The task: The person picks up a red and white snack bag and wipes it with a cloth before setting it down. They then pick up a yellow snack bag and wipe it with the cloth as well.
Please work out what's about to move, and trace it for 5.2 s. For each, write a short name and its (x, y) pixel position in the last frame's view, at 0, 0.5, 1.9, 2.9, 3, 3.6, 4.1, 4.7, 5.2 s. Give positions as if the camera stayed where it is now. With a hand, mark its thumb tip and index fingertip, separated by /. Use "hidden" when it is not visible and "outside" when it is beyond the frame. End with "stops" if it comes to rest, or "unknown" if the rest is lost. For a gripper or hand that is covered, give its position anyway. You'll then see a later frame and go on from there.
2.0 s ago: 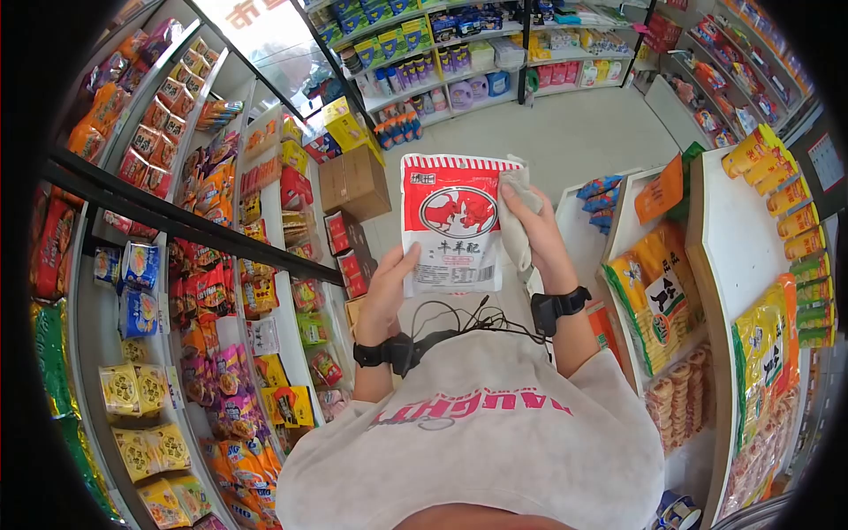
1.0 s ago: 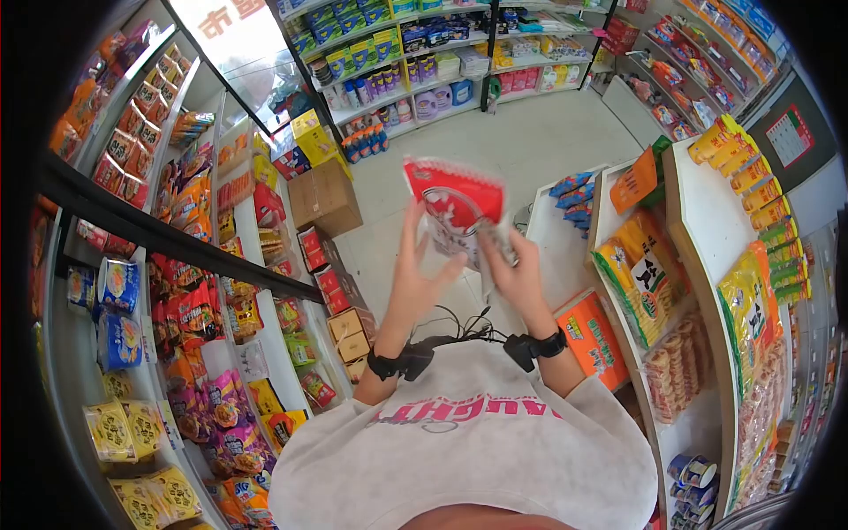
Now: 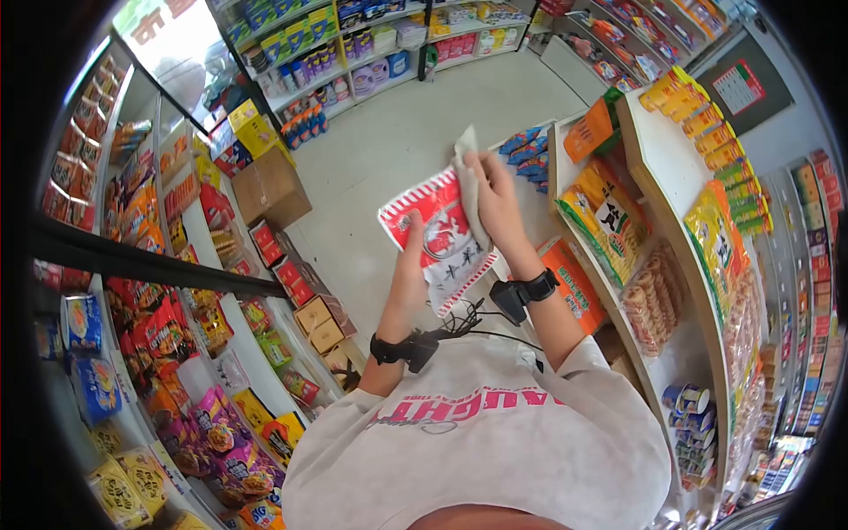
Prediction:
red and white snack bag: (439, 241) (554, 227) (483, 178) (656, 176) (668, 183) (687, 180) (677, 173) (669, 170) (669, 170)
gray cleaning cloth: (469, 179) (601, 223) (557, 215) (684, 221) (693, 224) (719, 222) (685, 185) (670, 178) (640, 165)
left hand: (408, 213)/(440, 204) (562, 202)/(559, 202) (456, 157)/(480, 146) (638, 171)/(642, 182) (660, 173)/(662, 181) (675, 165)/(669, 166) (670, 192)/(672, 172) (606, 189)/(600, 183) (365, 251)/(367, 249)
right hand: (467, 160)/(461, 158) (607, 216)/(597, 203) (563, 220)/(554, 198) (681, 219)/(690, 213) (691, 225)/(697, 220) (718, 216)/(720, 217) (683, 197)/(691, 195) (677, 195)/(675, 184) (655, 161)/(654, 152)

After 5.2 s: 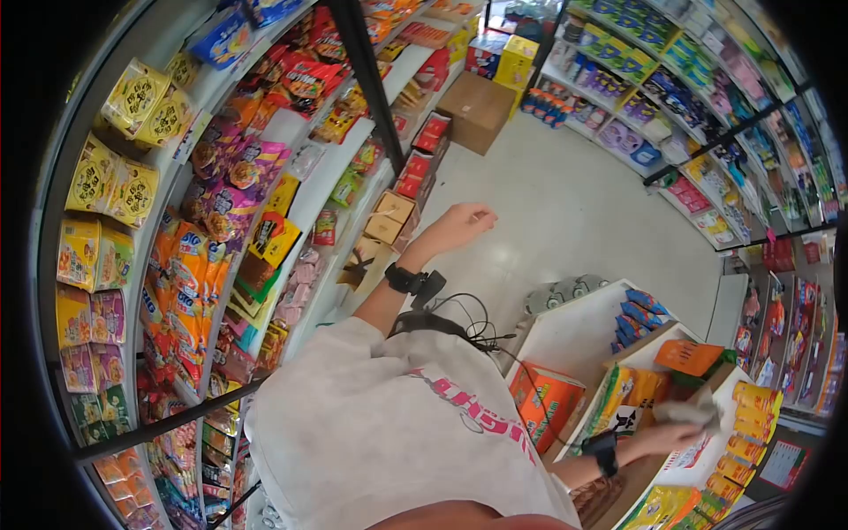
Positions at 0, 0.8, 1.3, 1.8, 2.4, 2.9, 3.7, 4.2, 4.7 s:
red and white snack bag: hidden hidden hidden hidden (336, 172) (418, 96) (428, 67) (404, 86) (433, 112)
gray cleaning cloth: (689, 416) (501, 167) (367, 177) (379, 163) (394, 147) (457, 136) (404, 48) (390, 52) (451, 63)
left hand: (492, 219)/(493, 220) (335, 189)/(343, 189) (307, 196)/(311, 193) (302, 179)/(300, 179) (333, 173)/(333, 170) (402, 93)/(403, 95) (409, 110)/(416, 80) (392, 103)/(405, 81) (424, 128)/(439, 110)
right hand: (700, 426)/(706, 420) (509, 150)/(499, 147) (365, 176)/(371, 177) (314, 167)/(312, 156) (391, 151)/(401, 140) (449, 126)/(447, 132) (404, 64)/(411, 34) (391, 62)/(402, 43) (452, 70)/(460, 67)

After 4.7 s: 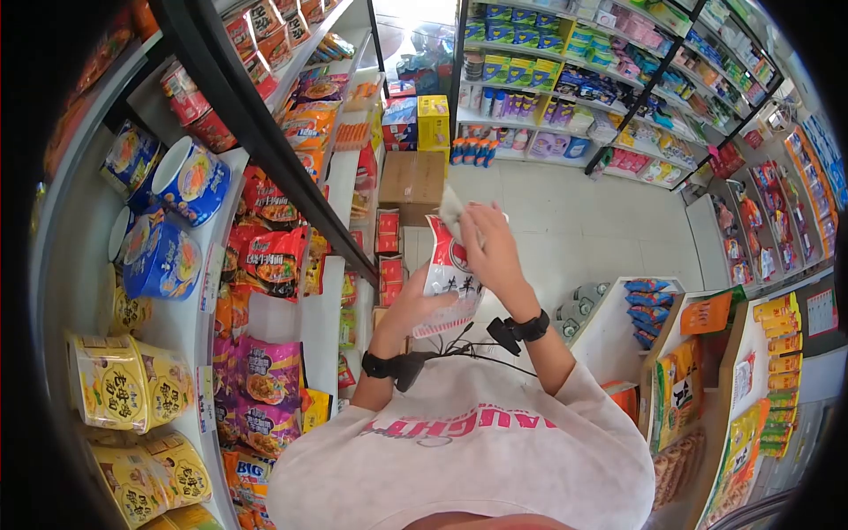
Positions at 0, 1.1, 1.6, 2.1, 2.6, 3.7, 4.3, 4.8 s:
red and white snack bag: (453, 272) (501, 197) (442, 199) (484, 214) (537, 214) (430, 248) (536, 256) (622, 317)
gray cleaning cloth: (454, 215) (503, 239) (449, 252) (540, 238) (531, 250) (495, 267) (602, 282) (651, 280)
left hand: (456, 295)/(456, 265) (469, 199)/(498, 196) (410, 215)/(437, 199) (445, 209)/(450, 206) (520, 221)/(530, 214) (385, 237)/(420, 229) (544, 279)/(534, 247) (619, 335)/(625, 308)
right hand: (462, 226)/(463, 215) (513, 272)/(503, 236) (462, 270)/(450, 238) (536, 216)/(523, 215) (532, 278)/(537, 241) (500, 257)/(489, 258) (601, 283)/(599, 278) (653, 293)/(657, 272)

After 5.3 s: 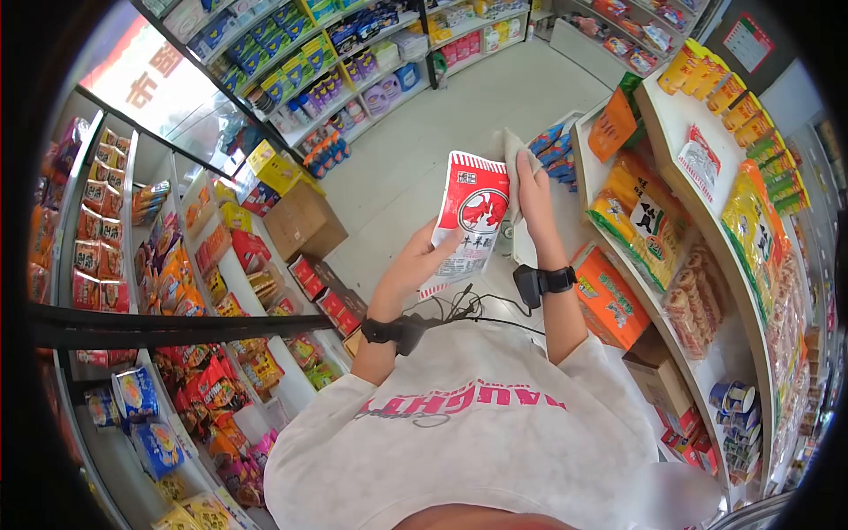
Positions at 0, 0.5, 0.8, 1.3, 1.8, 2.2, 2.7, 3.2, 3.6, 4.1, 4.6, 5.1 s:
red and white snack bag: (466, 225) (460, 233) (449, 235) (490, 234) (611, 265) (636, 238) (637, 216) (607, 169) (614, 173) (704, 188) (723, 180) (725, 179)
gray cleaning cloth: (514, 172) (524, 179) (500, 229) (547, 252) (644, 279) (629, 297) (666, 294) (609, 210) (658, 197) (719, 251) (733, 195) (727, 195)
left hand: (459, 235)/(465, 220) (423, 223)/(444, 221) (402, 220)/(426, 216) (458, 218)/(482, 218) (613, 253)/(628, 256) (638, 230)/(654, 233) (630, 189)/(635, 189) (598, 152)/(625, 173) (614, 151)/(638, 165) (704, 201)/(687, 167) (714, 196)/(717, 183) (715, 179)/(719, 157)
right hand: (519, 152)/(503, 166) (523, 173)/(524, 173) (500, 209)/(497, 208) (535, 245)/(537, 237) (634, 297)/(648, 276) (622, 323)/(633, 298) (668, 271)/(659, 259) (594, 230)/(618, 189) (638, 207)/(666, 195) (717, 238)/(712, 232) (731, 213)/(746, 205) (722, 207)/(736, 202)

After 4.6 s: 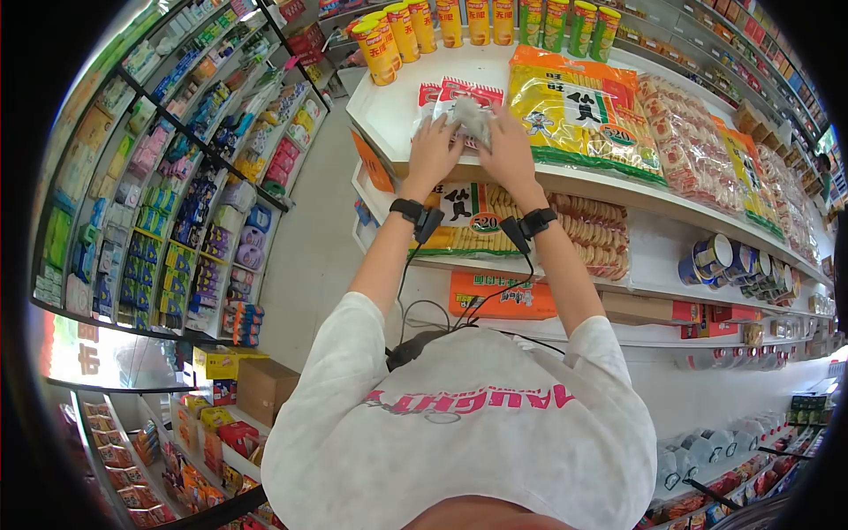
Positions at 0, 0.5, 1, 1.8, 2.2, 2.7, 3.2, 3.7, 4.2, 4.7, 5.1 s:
red and white snack bag: (432, 103) (432, 103) (449, 111) (433, 119) stops
red and white snack bag: (470, 110) (479, 103) (493, 99) (489, 113) (481, 115) (473, 116) (472, 111) (475, 136) stops
gray cleaning cloth: (469, 122) (472, 124) (499, 117) (558, 101) (503, 118) (506, 122) (500, 120) (520, 111) (321, 320) (304, 524) (301, 512)
left hand: (461, 140)/(455, 125) (437, 130)/(429, 103) (465, 128)/(461, 100) (480, 146)/(479, 119) (475, 146)/(477, 118) (476, 143)/(468, 113) (474, 143)/(469, 119) (396, 201)/(395, 186) (315, 482)/(314, 477) (357, 529)/(359, 523) (350, 527)/(351, 522)
right hand: (486, 138)/(495, 112) (477, 141)/(492, 118) (499, 136)/(510, 114) (529, 114)/(547, 102) (506, 138)/(513, 124) (509, 134)/(520, 117) (504, 134)/(514, 119) (510, 122)/(520, 109) (319, 323)/(317, 300) (304, 525)/(300, 519) (301, 512)/(303, 509)

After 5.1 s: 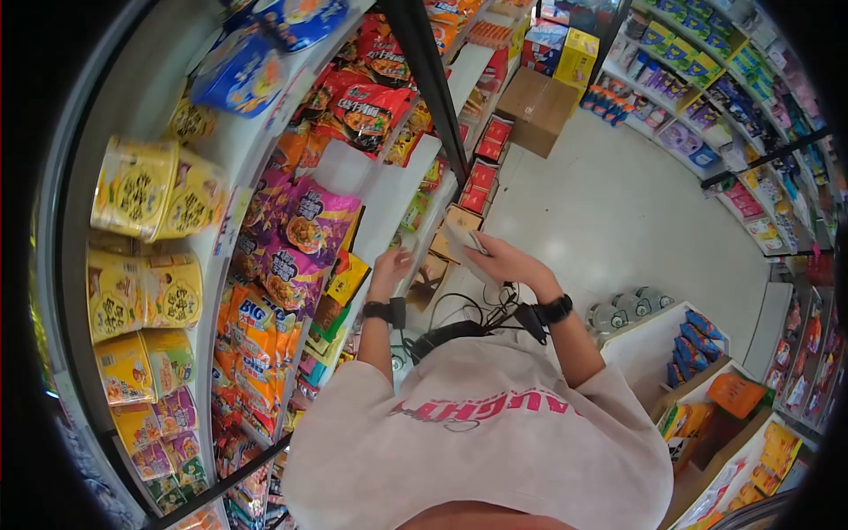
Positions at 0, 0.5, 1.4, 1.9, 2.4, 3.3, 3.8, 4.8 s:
red and white snack bag: hidden hidden hidden hidden (440, 172) (566, 214) (636, 299) (516, 369)
gray cleaning cloth: (464, 246) (425, 205) (399, 194) (384, 188) (449, 188) (583, 272) (665, 330) (476, 430)
left hand: (398, 252)/(405, 252) (375, 222)/(372, 220) (354, 200)/(349, 198) (367, 202)/(368, 202) (431, 193)/(440, 189) (545, 274)/(556, 233) (600, 301)/(609, 293) (471, 387)/(498, 372)
right hand: (468, 254)/(465, 247) (418, 196)/(423, 204) (361, 180)/(357, 172) (384, 189)/(389, 189) (452, 186)/(453, 201) (591, 299)/(584, 278) (661, 340)/(646, 320) (474, 437)/(483, 420)

